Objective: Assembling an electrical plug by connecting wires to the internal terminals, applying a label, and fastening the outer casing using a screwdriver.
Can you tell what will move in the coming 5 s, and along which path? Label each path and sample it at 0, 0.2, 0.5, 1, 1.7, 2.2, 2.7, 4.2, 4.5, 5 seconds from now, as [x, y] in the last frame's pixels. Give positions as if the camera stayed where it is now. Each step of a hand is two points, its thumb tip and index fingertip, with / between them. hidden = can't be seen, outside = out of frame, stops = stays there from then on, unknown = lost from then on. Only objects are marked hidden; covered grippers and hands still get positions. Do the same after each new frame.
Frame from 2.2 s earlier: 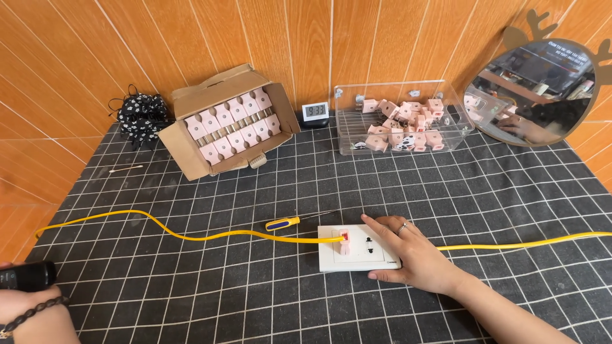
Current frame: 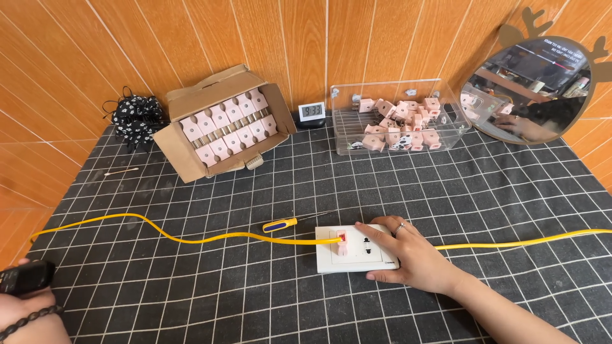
black remote control: [19, 279] [20, 278] [20, 280] [22, 280] [21, 278] [23, 269] [22, 276] [46, 302] stops
left hand: outside/[5, 268] outside/[4, 267] [3, 269]/[5, 265] outside/[6, 264] outside/[1, 264] outside/[2, 261] [60, 277]/[45, 263] [270, 339]/[276, 281] [338, 280]/[320, 225] [346, 271]/[337, 223]
right hand: [367, 278]/[358, 226] [367, 277]/[358, 226] [367, 277]/[358, 225] [367, 277]/[358, 225] [367, 276]/[357, 225] [368, 277]/[358, 225] [369, 278]/[363, 216] [369, 279]/[367, 214] [368, 278]/[358, 224] [368, 278]/[364, 215]

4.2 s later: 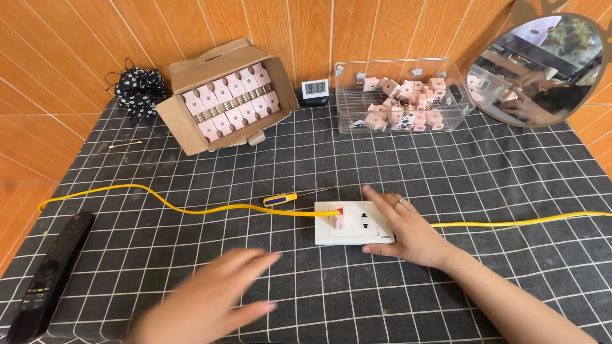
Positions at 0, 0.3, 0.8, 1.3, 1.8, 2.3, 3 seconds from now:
pink plug with yellow cable: [339, 218] [339, 218] [339, 218] [337, 212] [369, 206] [367, 214] [366, 216]
left hand: [268, 302]/[274, 250] [335, 252]/[319, 200] [343, 244]/[336, 198] [342, 245]/[336, 202] [343, 241]/[336, 201] [344, 244]/[336, 199] [344, 244]/[338, 194]
right hand: [365, 252]/[366, 190] [364, 252]/[357, 200] [364, 252]/[363, 191] [334, 226]/[335, 205] [365, 214]/[362, 197] [363, 229]/[362, 202] [360, 244]/[364, 196]

